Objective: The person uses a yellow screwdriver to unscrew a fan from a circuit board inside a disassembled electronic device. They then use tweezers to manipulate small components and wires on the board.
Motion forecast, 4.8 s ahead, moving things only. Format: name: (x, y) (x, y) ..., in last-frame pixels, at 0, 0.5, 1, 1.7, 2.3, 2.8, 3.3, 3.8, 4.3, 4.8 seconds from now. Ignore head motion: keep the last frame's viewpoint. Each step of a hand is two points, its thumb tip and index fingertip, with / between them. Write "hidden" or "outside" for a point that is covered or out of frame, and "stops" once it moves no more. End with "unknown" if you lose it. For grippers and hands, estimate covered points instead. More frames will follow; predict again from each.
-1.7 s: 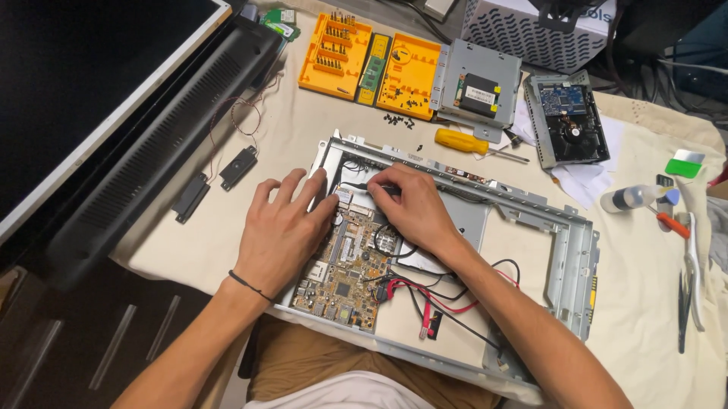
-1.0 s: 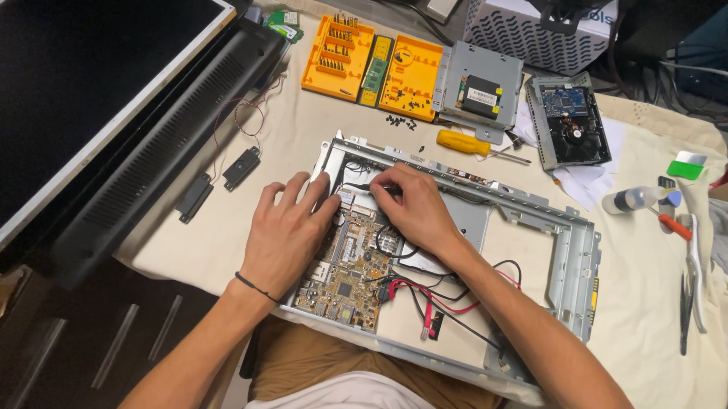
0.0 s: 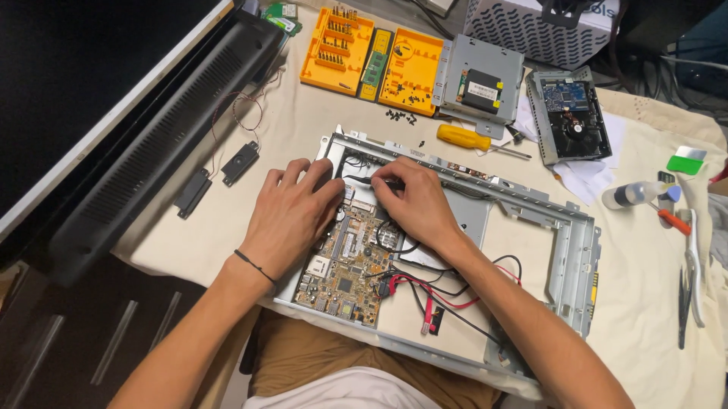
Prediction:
black curved tweezers: (373, 182) (374, 180) (375, 185) (402, 163) (512, 211) (606, 262) (626, 279) (614, 295) stops
left hand: (335, 198)/(337, 191) (337, 199)/(338, 192) (336, 200)/(336, 197) (339, 201)/(338, 193) (343, 207)/(338, 193) (347, 222)/(351, 196) (339, 246)/(341, 231) (333, 245)/(336, 233) (331, 243)/(341, 214) (333, 242)/(344, 215)
right hand: (374, 180)/(374, 178) (375, 179)/(373, 177) (375, 181)/(375, 180) (393, 162)/(386, 159) (518, 227)/(517, 216) (608, 282)/(612, 274) (626, 294)/(638, 281) (570, 291)/(576, 281) (466, 290)/(470, 284) (479, 272)/(477, 260)

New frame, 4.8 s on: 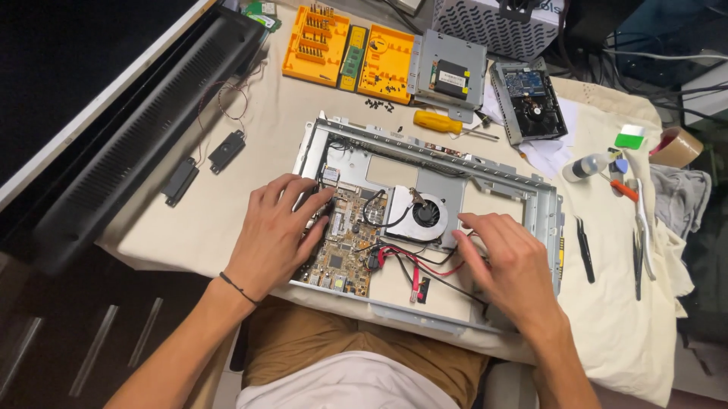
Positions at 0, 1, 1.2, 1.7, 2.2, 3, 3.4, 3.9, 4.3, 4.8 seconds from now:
left hand: (324, 218)/(333, 191) (301, 203)/(291, 155) (300, 201)/(288, 154) (311, 208)/(303, 162) (316, 212)/(315, 166) (313, 209)/(314, 168) (313, 208)/(312, 170) (313, 209)/(315, 179) (315, 206)/(318, 175) (195, 192)/(188, 148)
right hand: (461, 234)/(459, 223) (405, 223)/(396, 218) (411, 225)/(403, 220) (413, 225)/(409, 222) (418, 229)/(414, 227) (406, 272)/(408, 267) (421, 262)/(426, 249) (466, 244)/(462, 255) (447, 267)/(443, 269) (442, 276)/(444, 273)

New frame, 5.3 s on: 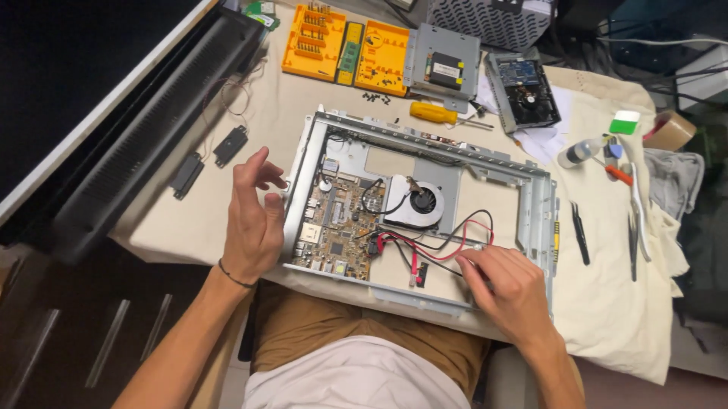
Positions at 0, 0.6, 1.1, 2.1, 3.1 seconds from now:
left hand: (272, 196)/(266, 151) (299, 195)/(301, 159) (300, 194)/(303, 159) (317, 198)/(316, 157) (318, 198)/(318, 168)
right hand: (462, 258)/(464, 262) (430, 294)/(460, 313) (400, 324)/(437, 342) (458, 269)/(491, 213) (444, 92)/(452, 59)

